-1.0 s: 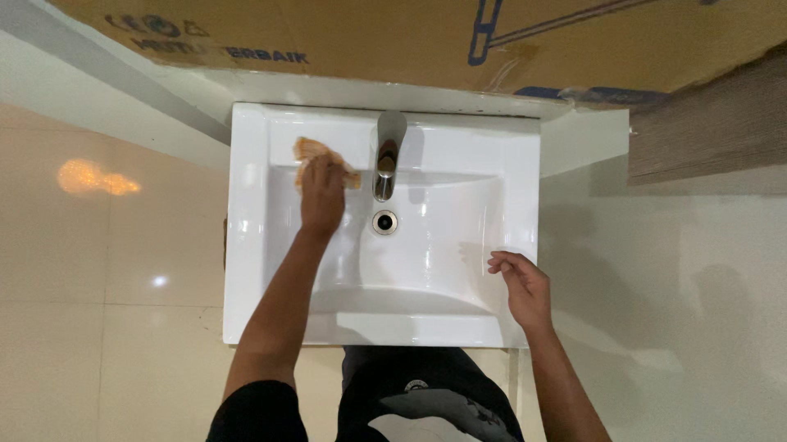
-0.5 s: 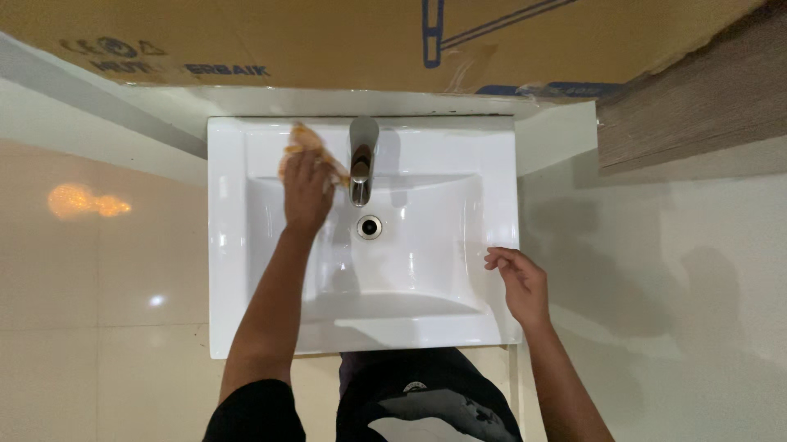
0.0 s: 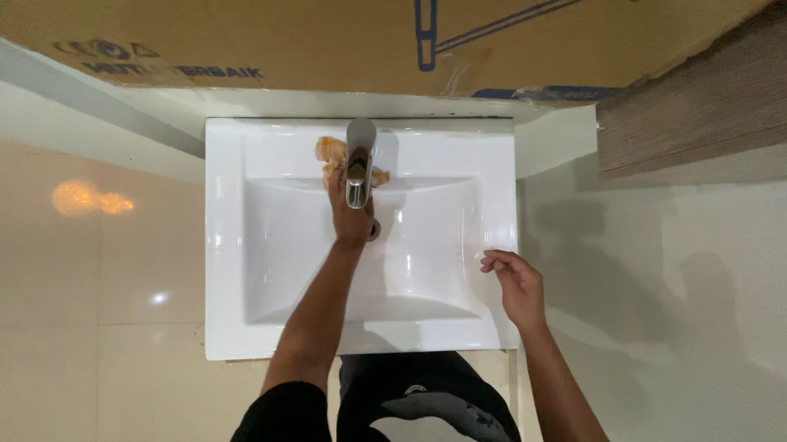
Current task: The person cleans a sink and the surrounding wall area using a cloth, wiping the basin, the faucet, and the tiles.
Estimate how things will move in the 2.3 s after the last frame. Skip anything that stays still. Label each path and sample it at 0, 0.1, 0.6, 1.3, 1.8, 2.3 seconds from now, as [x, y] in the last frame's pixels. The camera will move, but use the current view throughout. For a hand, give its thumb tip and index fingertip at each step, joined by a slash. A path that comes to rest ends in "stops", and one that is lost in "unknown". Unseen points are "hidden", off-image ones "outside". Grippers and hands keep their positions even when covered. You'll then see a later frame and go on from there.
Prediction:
orange and white cloth: [344, 166] [346, 169] [462, 164] [412, 202] [280, 199] [201, 193]
left hand: [367, 194]/[352, 170] [375, 191]/[368, 171] [464, 214]/[473, 171] [417, 226]/[421, 203] [293, 224]/[290, 196] [232, 221]/[211, 190]
right hand: [497, 264]/[485, 254] [500, 264]/[488, 255] [521, 269]/[509, 260] [517, 269]/[504, 260] [479, 278]/[466, 268] [451, 300]/[440, 290]

